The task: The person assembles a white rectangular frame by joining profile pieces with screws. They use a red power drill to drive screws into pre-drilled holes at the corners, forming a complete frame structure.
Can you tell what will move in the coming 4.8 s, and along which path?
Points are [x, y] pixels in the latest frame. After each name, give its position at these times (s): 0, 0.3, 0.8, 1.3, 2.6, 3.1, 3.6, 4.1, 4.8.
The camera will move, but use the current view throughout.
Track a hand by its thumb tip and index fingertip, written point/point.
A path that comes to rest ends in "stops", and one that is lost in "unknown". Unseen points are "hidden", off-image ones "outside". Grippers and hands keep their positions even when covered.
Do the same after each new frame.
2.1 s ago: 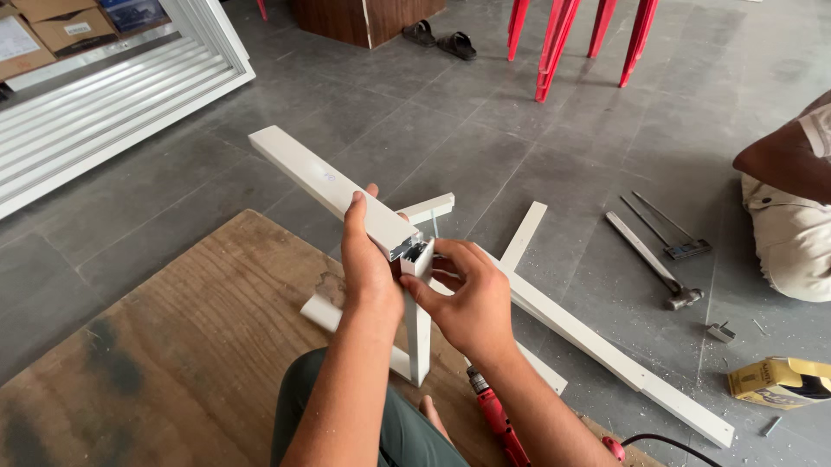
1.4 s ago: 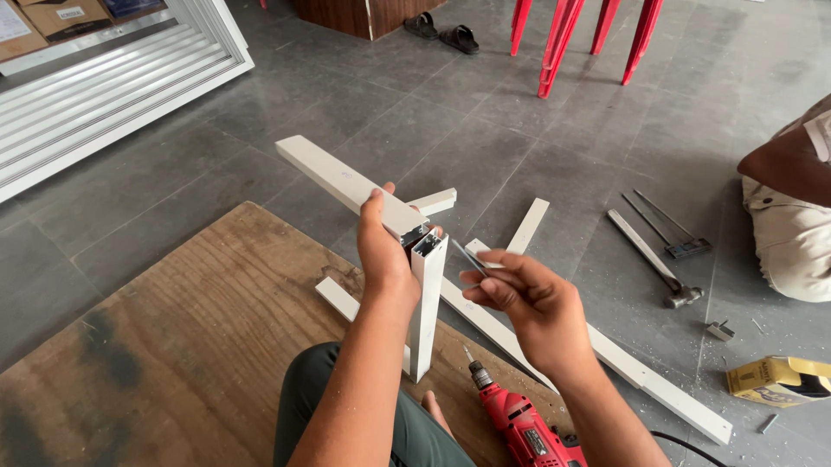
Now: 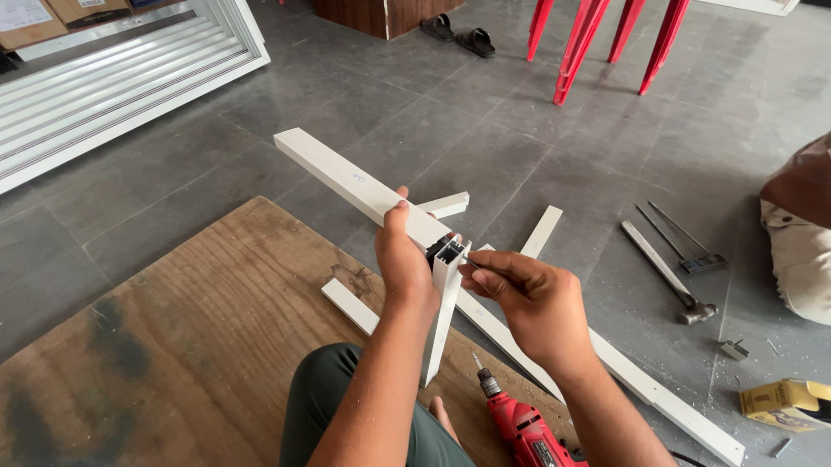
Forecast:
red power drill: [528, 435] [528, 435] [528, 435] [528, 435] [649, 408] [649, 405] [647, 399] [663, 380] [652, 366]
long silver screw: [470, 263] [472, 265] [472, 259] [473, 264] [458, 252] [456, 250] stops
silver screwdriver bit: [476, 361] [476, 361] [476, 361] [476, 361] [492, 270] [495, 271] [499, 269] [499, 265] [495, 261]
left hand: [398, 208]/[409, 190] [395, 208]/[410, 191] [396, 205]/[430, 206] [393, 204]/[421, 209] [383, 198]/[406, 200] stops
right hand: [482, 271]/[471, 257] [476, 277]/[485, 267] [474, 271]/[483, 263] [530, 422]/[523, 368] outside/[658, 392] outside/[653, 383] [668, 463]/[643, 380] [670, 446]/[658, 348] [652, 432]/[642, 330]

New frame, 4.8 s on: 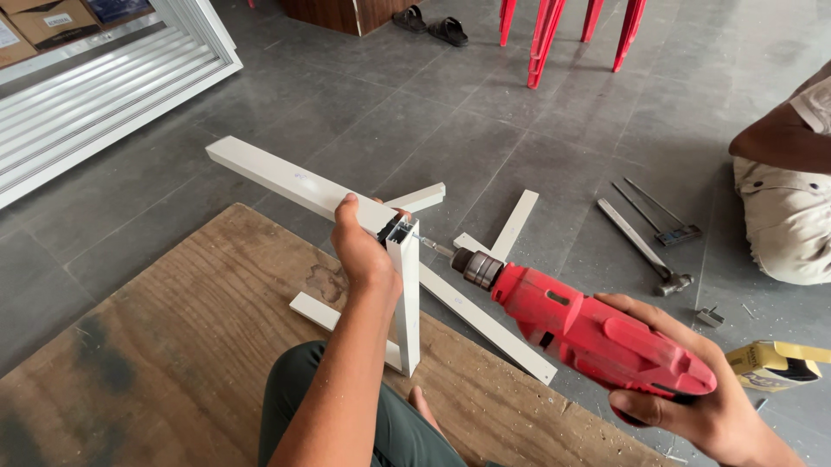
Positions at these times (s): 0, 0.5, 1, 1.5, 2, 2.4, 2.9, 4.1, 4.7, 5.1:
white U-shaped profile frame: [318, 193] [314, 195] [318, 193] [317, 196] [324, 196] [322, 196] [324, 200] [326, 201] [420, 224] [417, 221]
red power drill: [595, 337] [581, 326] [584, 324] [581, 321] [582, 320] [582, 330] [582, 357] [596, 342] [684, 359] [687, 372]
silver screwdriver bit: [440, 249] [432, 246] [434, 244] [434, 243] [434, 243] [435, 244] [431, 260] [451, 249] [573, 278] [570, 294]
left hand: [346, 197]/[375, 200] [345, 201]/[374, 202] [355, 199]/[383, 203] [354, 202]/[382, 205] [359, 199]/[386, 203] [374, 204]/[390, 207] [381, 212]/[403, 227] [400, 214]/[417, 217] [549, 281]/[539, 248] [534, 271]/[538, 244]
right hand: [616, 401]/[607, 305] [604, 389]/[596, 296] [606, 389]/[596, 291] [603, 380]/[591, 288] [602, 385]/[588, 290] [599, 395]/[589, 300] [592, 417]/[592, 321] [635, 390]/[610, 321] [745, 385]/[671, 347] [750, 413]/[671, 370]

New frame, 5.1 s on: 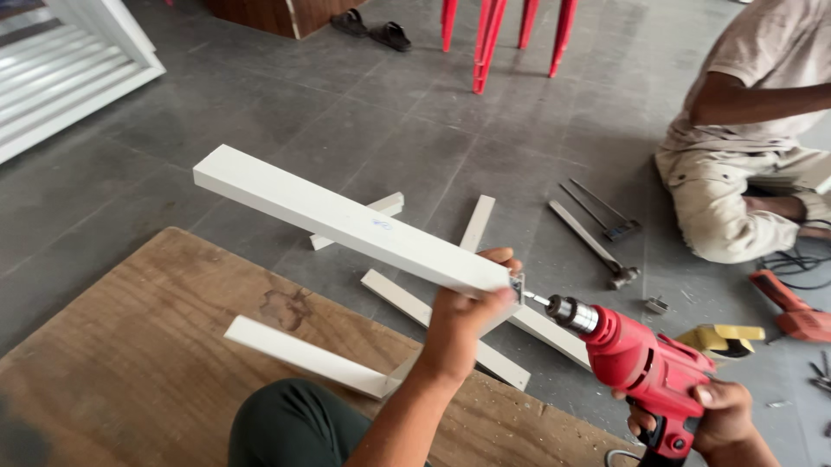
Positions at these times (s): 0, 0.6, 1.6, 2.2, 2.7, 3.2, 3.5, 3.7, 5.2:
white U-shaped profile frame: [387, 241] [301, 213] [294, 214] [329, 206] [308, 211] [310, 209] [312, 208] [315, 208] [280, 238]
red power drill: [649, 363] [597, 357] [535, 347] [603, 368] [550, 393] [550, 389] [558, 388] [552, 390] [558, 407]
silver screwdriver bit: [538, 298] [433, 263] hidden [452, 247] [423, 286] [425, 278] [426, 274] [424, 280] [413, 298]
left hand: [513, 286]/[512, 256] [383, 228]/[382, 225] [351, 201]/[382, 201] [357, 208]/[397, 232] [335, 218]/[376, 230] [323, 233]/[376, 217] [317, 242]/[371, 221] [315, 243]/[370, 225] [342, 303]/[376, 266]
right hand: [708, 397]/[634, 362] [629, 409]/[603, 339] [541, 421]/[549, 315] [654, 370]/[642, 333] [600, 430]/[591, 379] [594, 419]/[581, 370] [601, 429]/[589, 376] [600, 430]/[588, 377] [584, 428]/[577, 371]

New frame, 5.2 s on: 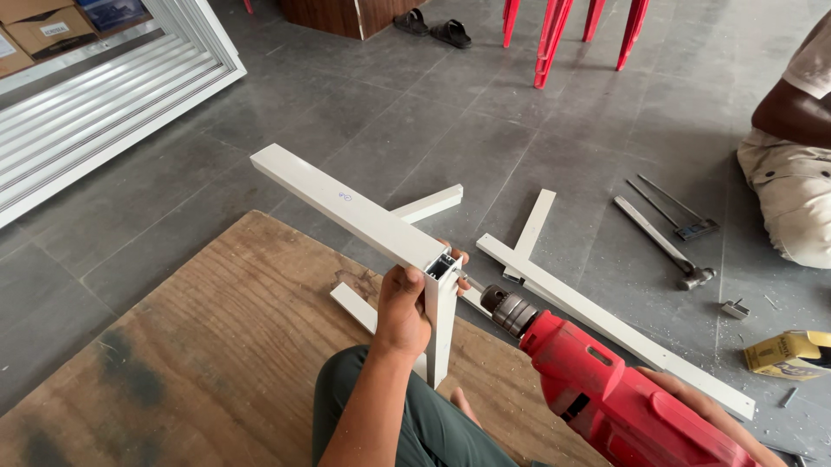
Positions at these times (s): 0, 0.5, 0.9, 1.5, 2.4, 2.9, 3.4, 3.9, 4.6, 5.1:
white U-shaped profile frame: [361, 217] [360, 214] [359, 215] [356, 211] [340, 145] [253, 182] [213, 178] [176, 233] [256, 410] hidden
red power drill: [621, 402] [625, 396] [604, 400] [581, 409] [557, 434] stops
white straight profile piece: [478, 301] [478, 301] [478, 301] [478, 301] [478, 301] [478, 301] [551, 276] [577, 290] [587, 271] [651, 259]
silver screwdriver bit: [474, 284] [471, 281] [466, 280] [475, 307] [485, 357] stops
left hand: [416, 277]/[443, 249] [411, 270]/[443, 245] [407, 269]/[438, 245] [407, 252]/[443, 226] [295, 207]/[298, 176] [294, 237]/[305, 191] [329, 280]/[333, 227] [359, 301]/[355, 245] [379, 350]/[366, 284] [427, 338]/[418, 271]
right hand: [649, 426]/[642, 369] [655, 430]/[644, 367] [659, 438]/[647, 366] [625, 460]/[612, 405] [539, 366]/[553, 335] [564, 341]/[568, 334] [543, 339]/[541, 324] [562, 323]/[549, 346] [533, 339]/[521, 333] [526, 354]/[535, 327]

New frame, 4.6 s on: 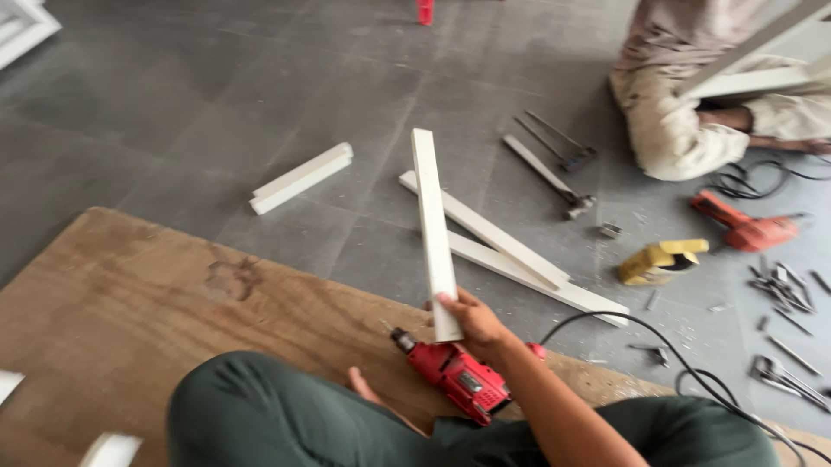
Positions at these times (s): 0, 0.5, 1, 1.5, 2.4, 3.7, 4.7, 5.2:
red power drill: [461, 379] [461, 379] [461, 379] [427, 379] [473, 383] [454, 391] [465, 383] [466, 395]
white straight profile piece: [435, 233] [486, 212] [407, 198] [349, 270] [307, 314] [297, 319] stops
silver screwdriver bit: [386, 324] [386, 324] [377, 325] [370, 326] [399, 328] [416, 291] [424, 294] [421, 295]
left hand: [263, 345]/[238, 275] [318, 320]/[299, 250] [423, 261]/[394, 236] [319, 291]/[327, 253] [319, 319]/[324, 290] [451, 304]/[440, 320] [449, 299]/[441, 320] [451, 313]/[440, 324]
right hand: [438, 292]/[429, 288] [433, 308]/[441, 280] [372, 344]/[390, 314] [447, 440]/[438, 349] [497, 444]/[482, 350] [485, 453]/[492, 402] [494, 450]/[498, 398] [492, 460]/[501, 413]

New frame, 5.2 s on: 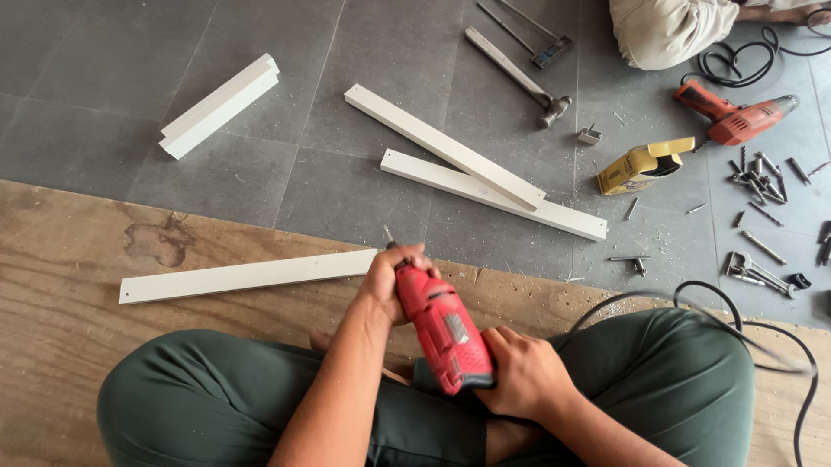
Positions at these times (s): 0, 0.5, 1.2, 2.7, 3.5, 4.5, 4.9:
red power drill: [445, 331] [445, 325] [425, 350] [457, 371] [462, 371] [429, 314] [435, 317]
silver screwdriver bit: [387, 233] [404, 233] hidden [426, 202] stops
thin metal drill bit: hidden hidden hidden [458, 239] [442, 248] [371, 213] [376, 218]
left hand: [422, 247]/[411, 260] [420, 240]/[424, 262] [418, 262]/[424, 274] [460, 283]/[460, 286] [467, 278]/[465, 285] [410, 224]/[401, 240] [414, 235]/[406, 248]
right hand: [476, 386]/[482, 341] [479, 380]/[483, 334] [595, 267]/[580, 240] [460, 233]/[448, 235] [443, 234]/[436, 233] [474, 344]/[471, 293] [483, 352]/[477, 318]

